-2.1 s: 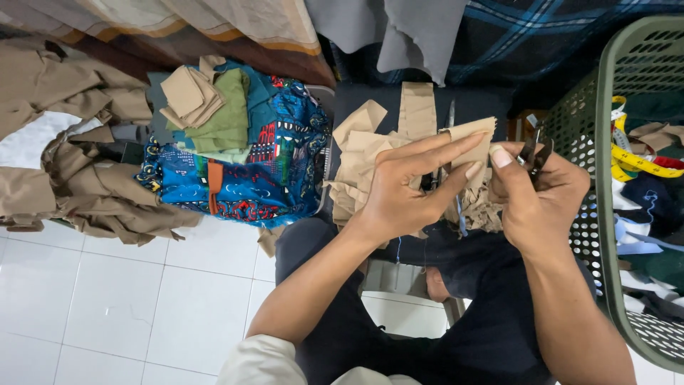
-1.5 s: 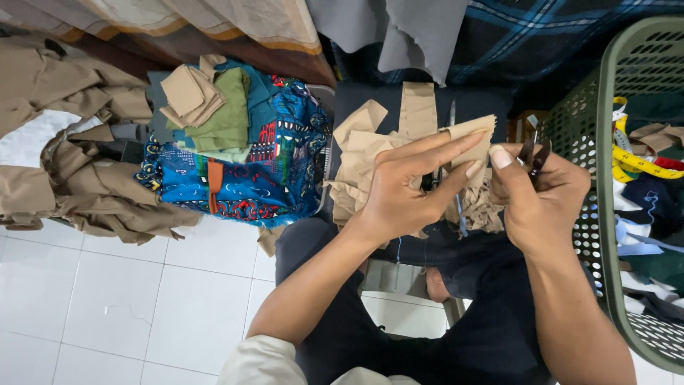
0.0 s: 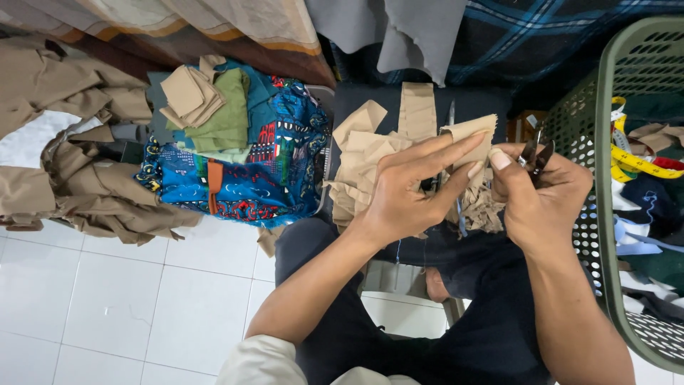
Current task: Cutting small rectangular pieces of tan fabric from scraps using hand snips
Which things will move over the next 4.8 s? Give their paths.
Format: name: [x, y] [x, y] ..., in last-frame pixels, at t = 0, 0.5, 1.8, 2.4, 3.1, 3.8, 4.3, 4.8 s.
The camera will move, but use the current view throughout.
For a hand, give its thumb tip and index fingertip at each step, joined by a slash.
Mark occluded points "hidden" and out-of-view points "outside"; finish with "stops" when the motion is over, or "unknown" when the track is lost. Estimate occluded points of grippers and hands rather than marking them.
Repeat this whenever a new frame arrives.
tan fabric strip: [473, 142] [473, 138] [461, 131] [458, 130] [463, 131] [459, 130] [458, 127] [444, 117]
black hand snips: [535, 156] [544, 155] [530, 160] [522, 157] [526, 160] [522, 168] [538, 166] [534, 164]
left hand: [478, 169]/[482, 136] [474, 166]/[476, 132] [464, 158]/[463, 124] [464, 158]/[462, 123] [469, 158]/[464, 120] [465, 158]/[462, 121] [464, 155]/[459, 118] [456, 144]/[440, 100]
right hand: [500, 151]/[493, 153] [509, 148]/[502, 154] [495, 146]/[488, 152] [490, 157]/[481, 155] [494, 147]/[489, 154] [484, 150]/[480, 151] [503, 147]/[498, 155] [504, 148]/[493, 152]

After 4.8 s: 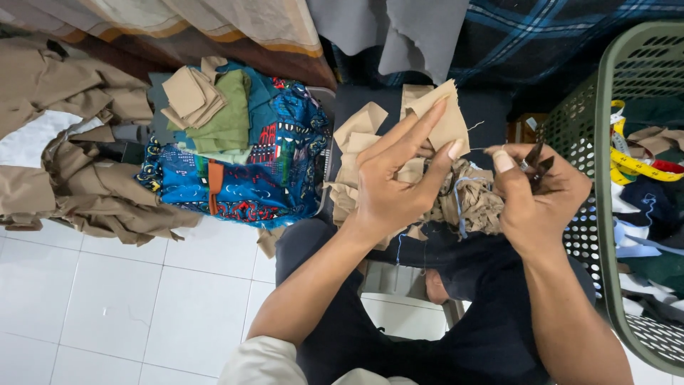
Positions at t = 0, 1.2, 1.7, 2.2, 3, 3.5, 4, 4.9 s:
tan fabric strip: [446, 119] [451, 122] [444, 120] [469, 130] [474, 133] [473, 131] [468, 130] [443, 116]
black hand snips: [534, 166] [525, 174] [534, 144] [536, 153] [545, 152] [556, 153] [572, 146] [482, 157]
left hand: [457, 145]/[442, 102] [467, 147]/[451, 108] [455, 146]/[444, 102] [474, 171]/[472, 118] [477, 174]/[475, 121] [477, 173]/[474, 122] [475, 173]/[469, 123] [464, 155]/[434, 108]
right hand: [505, 150]/[494, 154] [494, 158]/[485, 160] [499, 139]/[497, 125] [496, 141]/[493, 155] [504, 137]/[500, 150] [517, 130]/[511, 158] [525, 122]/[525, 133] [495, 159]/[473, 136]

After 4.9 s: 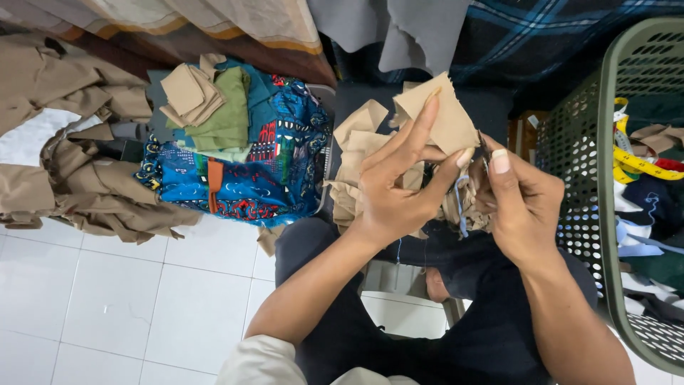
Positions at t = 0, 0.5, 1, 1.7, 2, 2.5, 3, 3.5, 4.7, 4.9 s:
tan fabric strip: [445, 115] [451, 118] [450, 118] [452, 119] [451, 118] [457, 120] [462, 129] [451, 127] stops
black hand snips: [484, 156] [484, 162] [483, 160] [487, 153] [489, 155] [503, 163] [517, 167] [491, 171] [490, 170] [510, 165]
left hand: [466, 155]/[436, 107] [471, 158]/[443, 112] [470, 156]/[446, 113] [470, 157]/[444, 115] [471, 158]/[445, 114] [471, 161]/[449, 108] [470, 158]/[458, 120] [465, 159]/[437, 114] [467, 159]/[442, 115] [471, 166]/[439, 104]
right hand: [497, 159]/[475, 135] [497, 155]/[474, 185] [495, 151]/[491, 200] [500, 153]/[484, 196] [503, 153]/[488, 196] [523, 151]/[481, 148] [483, 160]/[482, 167] [510, 162]/[477, 137] [502, 158]/[478, 200] [523, 160]/[487, 138]

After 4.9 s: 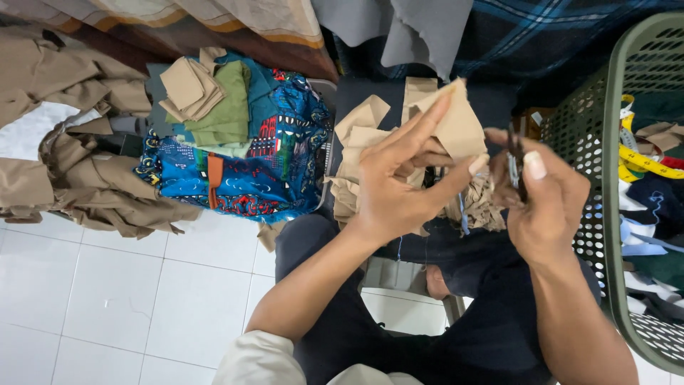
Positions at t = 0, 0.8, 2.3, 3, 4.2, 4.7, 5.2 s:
tan fabric strip: [456, 122] [488, 154] [481, 153] [468, 155] [479, 159] stops
black hand snips: [515, 163] [534, 154] [531, 170] [526, 163] [532, 180] [539, 173] [519, 185]
left hand: [476, 164]/[444, 99] [481, 176]/[477, 175] [480, 175]/[483, 131] [460, 146]/[445, 107] [473, 160]/[471, 132] [480, 171]/[485, 152] [475, 170]/[471, 138]
right hand: [529, 158]/[492, 135] [504, 141]/[504, 152] [497, 164]/[498, 180] [495, 158]/[492, 161] [495, 160]/[500, 161] [500, 162]/[504, 155] [573, 179]/[509, 161]

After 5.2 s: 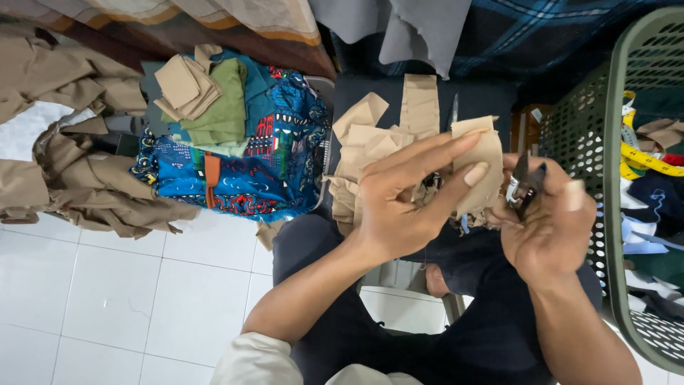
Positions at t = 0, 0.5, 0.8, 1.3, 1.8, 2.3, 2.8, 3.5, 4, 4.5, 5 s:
tan fabric strip: [481, 160] [480, 159] [480, 159] [480, 158] [487, 162] [492, 160] [485, 160] [507, 179] [497, 171] [487, 151] [473, 139]
black hand snips: [522, 187] [512, 184] [511, 176] [508, 175] [536, 162] [546, 175] [540, 172] [573, 166] [560, 173] [537, 169] [502, 184]
left hand: [476, 173]/[472, 140] [478, 169]/[472, 130] [481, 173]/[475, 134] [481, 170]/[473, 133] [486, 178]/[479, 137] [485, 178]/[482, 128] [481, 169]/[470, 136] [504, 226]/[480, 184] [494, 191]/[485, 159] [485, 181]/[480, 153] [479, 171]/[463, 137]
right hand: [577, 182]/[511, 163] [526, 169]/[527, 221] [518, 170]/[498, 205] [514, 168]/[497, 208] [511, 164]/[513, 152] [510, 168]/[510, 172] [508, 168]/[505, 164] [532, 162]/[535, 187] [516, 167]/[508, 179] [573, 164]/[507, 132] [518, 179]/[477, 182]

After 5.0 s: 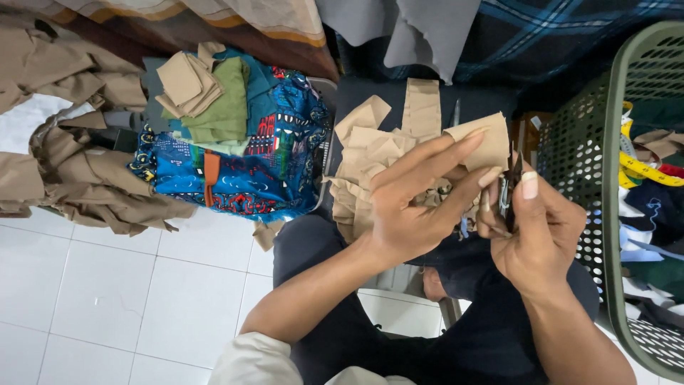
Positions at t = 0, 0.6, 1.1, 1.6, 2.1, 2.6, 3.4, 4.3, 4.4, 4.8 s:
tan fabric strip: [484, 141] [480, 141] [482, 142] [499, 152] [492, 154] [475, 134] [484, 142] [488, 145] [484, 156] [471, 178]
black hand snips: [510, 187] [506, 184] [510, 184] [547, 175] [547, 179] [534, 173] [519, 174] [528, 150] [527, 148] [514, 144]
left hand: [489, 174]/[475, 139] [489, 174]/[471, 134] [490, 174]/[472, 142] [486, 185]/[493, 150] [489, 174]/[495, 146] [478, 160]/[466, 118] [490, 173]/[478, 126] [489, 176]/[488, 119] [486, 177]/[492, 134] [462, 175]/[463, 206]
right hand: [527, 182]/[484, 184] [518, 175]/[486, 182] [524, 174]/[490, 197] [512, 168]/[510, 177] [506, 171]/[502, 170] [576, 163]/[504, 144] [535, 159]/[496, 187] [509, 163]/[499, 159] [519, 155]/[500, 149] [471, 146]/[481, 133]

